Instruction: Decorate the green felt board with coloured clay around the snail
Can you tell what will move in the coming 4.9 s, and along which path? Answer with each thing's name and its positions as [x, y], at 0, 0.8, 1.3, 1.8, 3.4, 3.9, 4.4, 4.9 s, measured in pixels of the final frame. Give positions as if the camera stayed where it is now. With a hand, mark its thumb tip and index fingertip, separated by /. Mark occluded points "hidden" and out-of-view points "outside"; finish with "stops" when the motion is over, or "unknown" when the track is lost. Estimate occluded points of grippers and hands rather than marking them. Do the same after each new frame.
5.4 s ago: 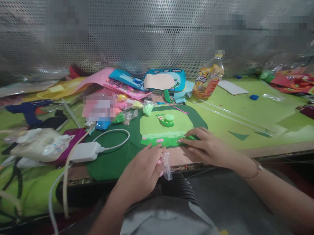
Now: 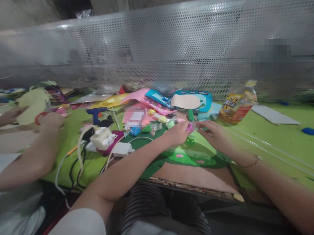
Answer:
small bag of magenta clay: [189, 128] [190, 128] [194, 129] [191, 133] [192, 135] [197, 128] [200, 122] [197, 126]
small bag of yellow clay: hidden hidden hidden [150, 110] [150, 110] [150, 110] [155, 114] [159, 118]
left hand: [190, 130]/[190, 130] [193, 130]/[190, 131] [161, 119]/[159, 116] [144, 116]/[143, 114] unknown
right hand: [199, 129]/[194, 125] [199, 129]/[194, 126] [201, 125]/[198, 124] [197, 128]/[195, 127] [199, 130]/[196, 129] [206, 122]/[202, 121] [209, 119]/[208, 118] [207, 121]/[203, 119]

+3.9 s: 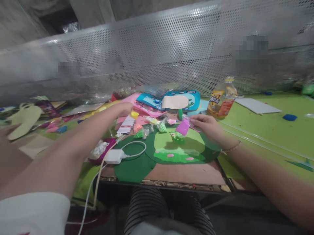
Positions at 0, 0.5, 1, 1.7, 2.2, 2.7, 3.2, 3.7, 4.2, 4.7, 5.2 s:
small bag of magenta clay: [183, 127] [186, 121] [184, 125] [177, 134] stops
small bag of yellow clay: [134, 114] [142, 118] [147, 122] stops
right hand: [190, 121]/[188, 120] [194, 118]/[193, 116] [191, 120]/[189, 118] [182, 129]/[185, 128] [182, 128]/[185, 131] [186, 128]/[187, 131] [184, 129]/[185, 131] [187, 125]/[189, 127] [186, 129]/[186, 132] [185, 129]/[187, 130] [184, 130]/[186, 130]

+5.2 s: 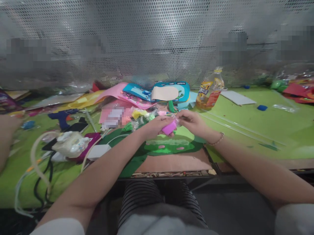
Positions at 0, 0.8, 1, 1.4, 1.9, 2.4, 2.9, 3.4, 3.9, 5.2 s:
small bag of magenta clay: [170, 127] [169, 130] [161, 133] [161, 167] [160, 170] [161, 171] stops
small piece of magenta clay: hidden hidden [174, 123] [165, 131] [165, 135] [160, 143] hidden hidden hidden hidden
left hand: [176, 118]/[176, 125] [176, 128]/[173, 132] [167, 135]/[166, 138] [165, 176]/[165, 157] [156, 172]/[165, 159] [156, 173]/[165, 158] stops
right hand: [175, 121]/[177, 121] [172, 127]/[173, 129] [173, 124]/[174, 127] [166, 131]/[165, 131] [165, 134]/[168, 139] [162, 143]/[161, 146] [161, 145]/[158, 149] [162, 145]/[159, 150] [169, 142]/[160, 147] [166, 150]/[159, 150]

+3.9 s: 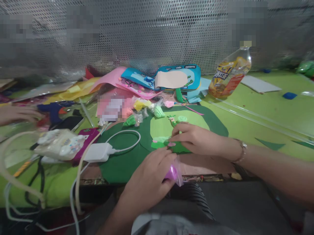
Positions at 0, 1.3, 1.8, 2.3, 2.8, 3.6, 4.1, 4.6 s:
small bag of magenta clay: [174, 173] [174, 174] [174, 173] [172, 173] [167, 167] [169, 173] stops
left hand: [166, 174]/[177, 157] [166, 175]/[177, 156] [167, 174]/[177, 158] [166, 172]/[177, 157] [169, 170]/[172, 152] [168, 175]/[173, 161] stops
right hand: [181, 139]/[170, 145] [178, 148]/[169, 147] [180, 143]/[169, 146] [181, 141]/[166, 146] [185, 151]/[174, 152] [182, 132]/[182, 135] [181, 130]/[183, 133] [194, 145]/[195, 148]

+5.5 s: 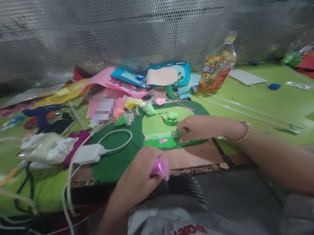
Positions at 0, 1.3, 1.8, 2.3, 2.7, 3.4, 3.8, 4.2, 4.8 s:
small bag of magenta clay: [160, 168] [156, 163] [157, 165] [157, 164] [163, 169] [164, 168] [156, 160] [157, 157] [156, 157]
left hand: [159, 168]/[165, 157] [162, 164]/[160, 151] [163, 164]/[160, 155] [162, 165]/[161, 154] [164, 172]/[165, 160] [161, 170]/[163, 161] [158, 160]/[157, 153] [158, 158]/[157, 149] [157, 158]/[156, 151]
right hand: [181, 141]/[188, 135] [167, 153]/[159, 154] [165, 166]/[158, 162] [165, 161]/[160, 163] [153, 133]/[153, 137] [150, 141]/[152, 140] [152, 130]/[154, 134] [155, 131]/[157, 135] [156, 130]/[158, 134]

